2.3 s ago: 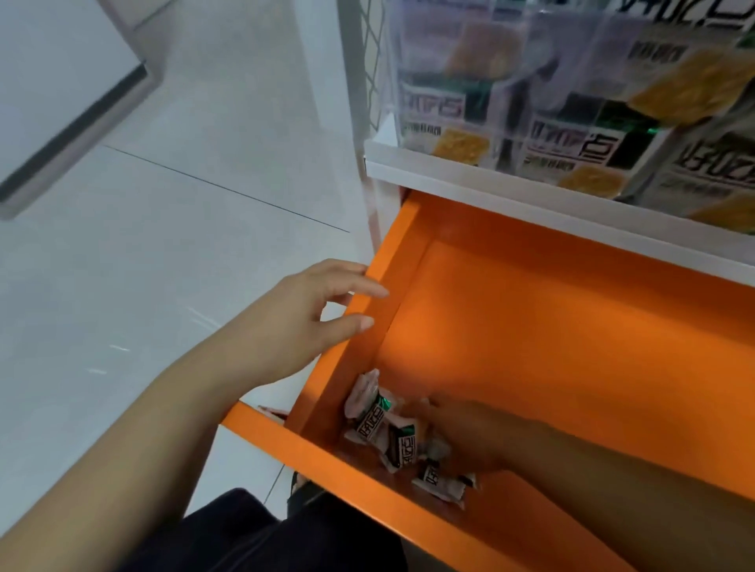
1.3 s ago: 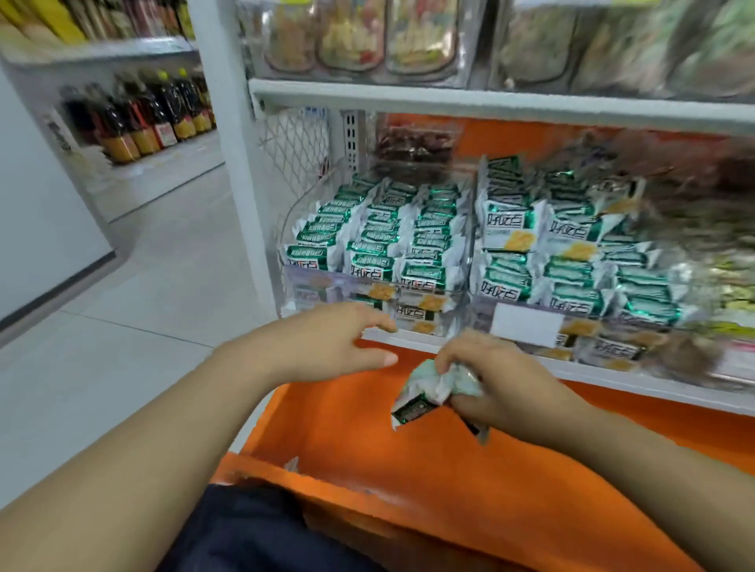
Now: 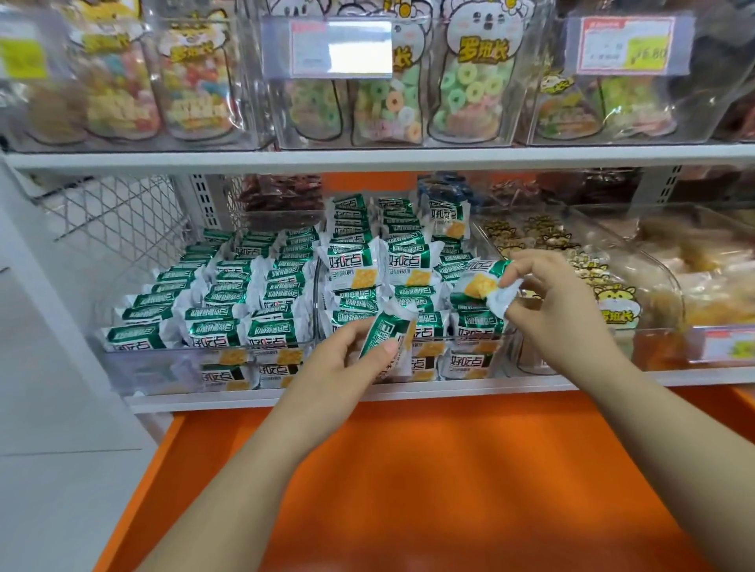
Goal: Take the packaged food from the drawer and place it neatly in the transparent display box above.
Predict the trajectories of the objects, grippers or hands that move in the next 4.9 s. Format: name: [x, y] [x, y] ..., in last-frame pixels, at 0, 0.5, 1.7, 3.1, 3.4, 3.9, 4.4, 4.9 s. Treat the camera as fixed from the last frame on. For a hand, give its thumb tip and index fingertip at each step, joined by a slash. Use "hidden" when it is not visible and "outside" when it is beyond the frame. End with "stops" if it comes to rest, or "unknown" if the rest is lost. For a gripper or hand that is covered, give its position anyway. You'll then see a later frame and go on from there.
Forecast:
green and white cracker packet: [486, 284] [487, 274] hidden [457, 212] [457, 212] [457, 212] hidden hidden
green and white cracker packet: [388, 336] [396, 308] [456, 219] [453, 236] [451, 243] [452, 241] [456, 234] [456, 234]
left hand: [395, 339]/[395, 320] [424, 302]/[400, 282] [463, 212]/[459, 211] [446, 238]/[434, 216] [445, 239]/[434, 216] [443, 238]/[433, 217] [423, 252]/[416, 245] [158, 441]/[176, 435]
right hand: [507, 304]/[498, 291] [479, 276]/[509, 279] [457, 239]/[458, 245] [451, 235]/[454, 205] [450, 230]/[448, 223] [456, 233]/[455, 212] [452, 241]/[441, 239] [269, 404]/[267, 407]

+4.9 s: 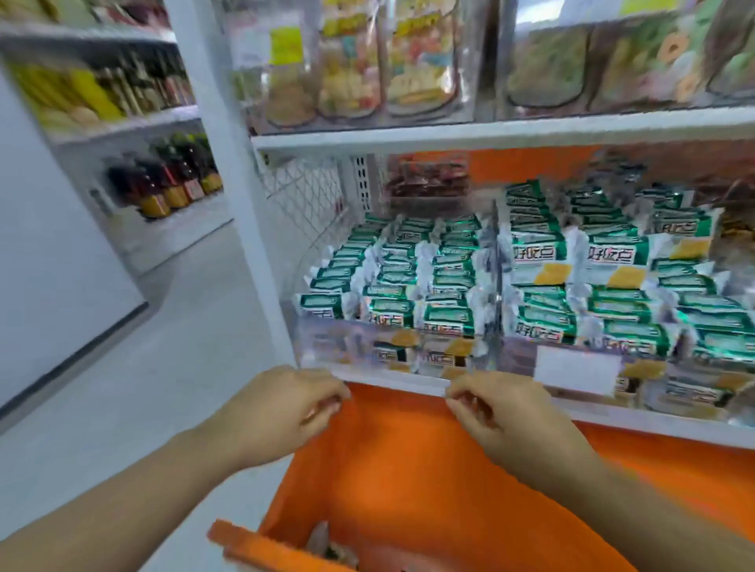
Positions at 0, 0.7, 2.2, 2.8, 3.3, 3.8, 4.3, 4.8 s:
green and white cracker packet: hidden [315, 539] [300, 533] [312, 546] [338, 493] [570, 428] outside outside
green and white cracker packet: hidden hidden hidden [350, 571] [383, 513] [601, 457] outside outside
green and white cracker packet: hidden outside outside outside [391, 545] [597, 509] outside outside
left hand: [340, 409]/[349, 407] [306, 482]/[323, 446] [306, 478]/[322, 446] [307, 478]/[323, 447] [304, 488]/[321, 451] [494, 394]/[495, 370] outside/[696, 317] outside
right hand: [445, 397]/[440, 400] outside outside/[301, 533] outside/[326, 542] [389, 549]/[349, 480] [571, 504]/[518, 359] outside outside

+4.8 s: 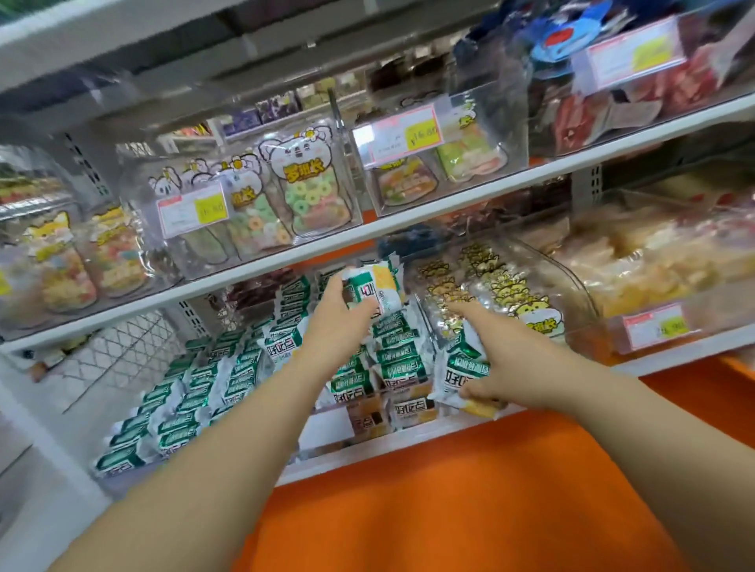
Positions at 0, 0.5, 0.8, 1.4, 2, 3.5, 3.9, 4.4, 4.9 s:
green and white cracker packet: [373, 289] [392, 295] [391, 296] [388, 293] hidden hidden hidden hidden hidden
green and white cracker packet: [465, 366] [489, 367] [490, 366] [469, 331] [389, 300] [391, 294] hidden hidden hidden
green and white cracker packet: [478, 400] [509, 401] [509, 398] [489, 359] [480, 293] [398, 314] [387, 319] [378, 313] [379, 310]
left hand: [375, 294]/[364, 274] [375, 291]/[389, 276] [379, 294]/[380, 279] [476, 337]/[474, 297] [386, 296]/[372, 284] [391, 313]/[400, 288] [387, 315]/[386, 286] [341, 304]/[335, 275] [336, 320]/[338, 299]
right hand: [460, 393]/[441, 298] [489, 394]/[473, 331] [485, 388]/[474, 331] [454, 345]/[464, 291] [476, 305]/[481, 279] [428, 324]/[422, 298] [402, 320]/[384, 282] [396, 313]/[369, 275] [403, 312]/[353, 290]

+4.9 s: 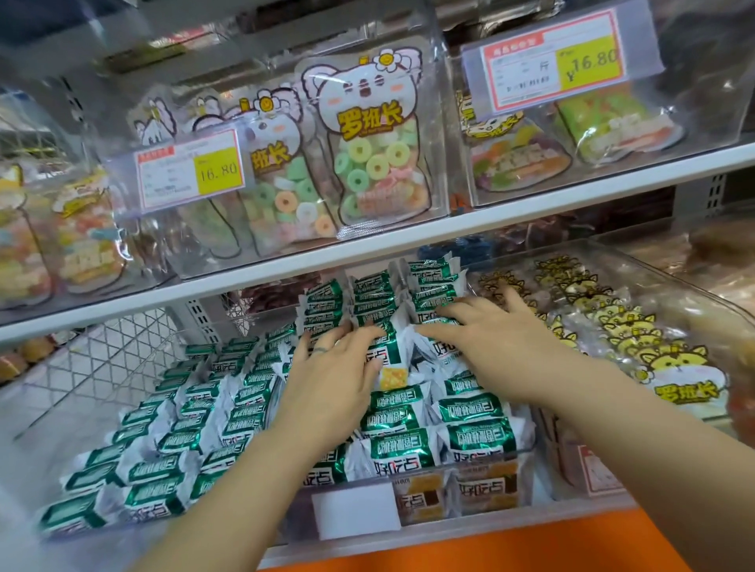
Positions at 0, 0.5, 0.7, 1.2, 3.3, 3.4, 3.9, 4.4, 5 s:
left hand: [380, 348]/[383, 318] [426, 345]/[429, 299] [435, 345]/[427, 300] [456, 346]/[449, 303] [445, 295]/[444, 283] [444, 294]/[444, 279] [422, 279]/[429, 266] [406, 272]/[411, 262] [350, 290]/[364, 287]
right hand: [474, 345]/[405, 308] [464, 358]/[419, 309] [457, 354]/[425, 299] [463, 340]/[445, 303] [441, 265]/[430, 250] [444, 265]/[434, 255] [433, 335]/[419, 278] [429, 348]/[412, 287] [346, 360]/[351, 309]

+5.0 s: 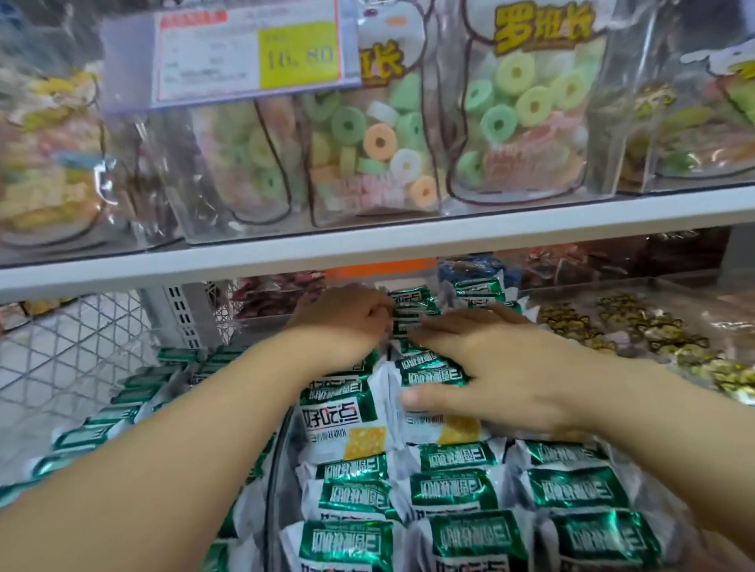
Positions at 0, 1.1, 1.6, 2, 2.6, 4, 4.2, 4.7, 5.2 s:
left hand: [388, 302]/[401, 300] [376, 299]/[392, 292] [362, 441]/[368, 342] [353, 445]/[364, 332] [358, 433]/[369, 326] [338, 428]/[334, 325] [339, 416]/[333, 330] outside/[397, 482] [261, 538]/[284, 428]
right hand: [400, 395]/[395, 325] [442, 447]/[420, 368] [351, 351]/[344, 331] [331, 325]/[334, 291] [333, 324]/[325, 315] [350, 433]/[317, 333] [345, 418]/[321, 342] outside/[497, 540] outside/[363, 439]

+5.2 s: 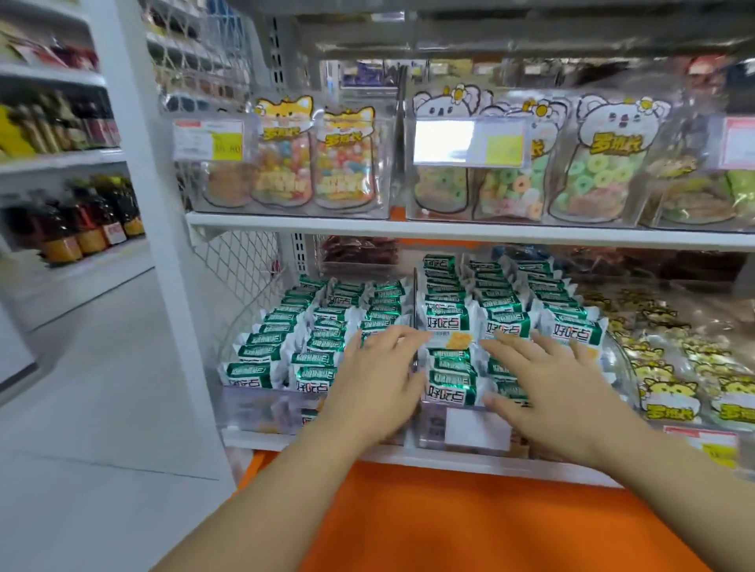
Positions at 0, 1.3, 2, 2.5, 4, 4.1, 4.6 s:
left hand: [428, 359]/[435, 317] [337, 313]/[341, 291] [353, 309]/[358, 284] [355, 307]/[353, 283] [342, 377]/[345, 334] [344, 377]/[349, 337] [359, 464]/[377, 442]
right hand: [477, 388]/[475, 328] [387, 319]/[361, 302] [382, 317]/[373, 292] [372, 301]/[371, 289] [383, 427]/[408, 399] [380, 426]/[404, 394] [424, 510]/[416, 471]

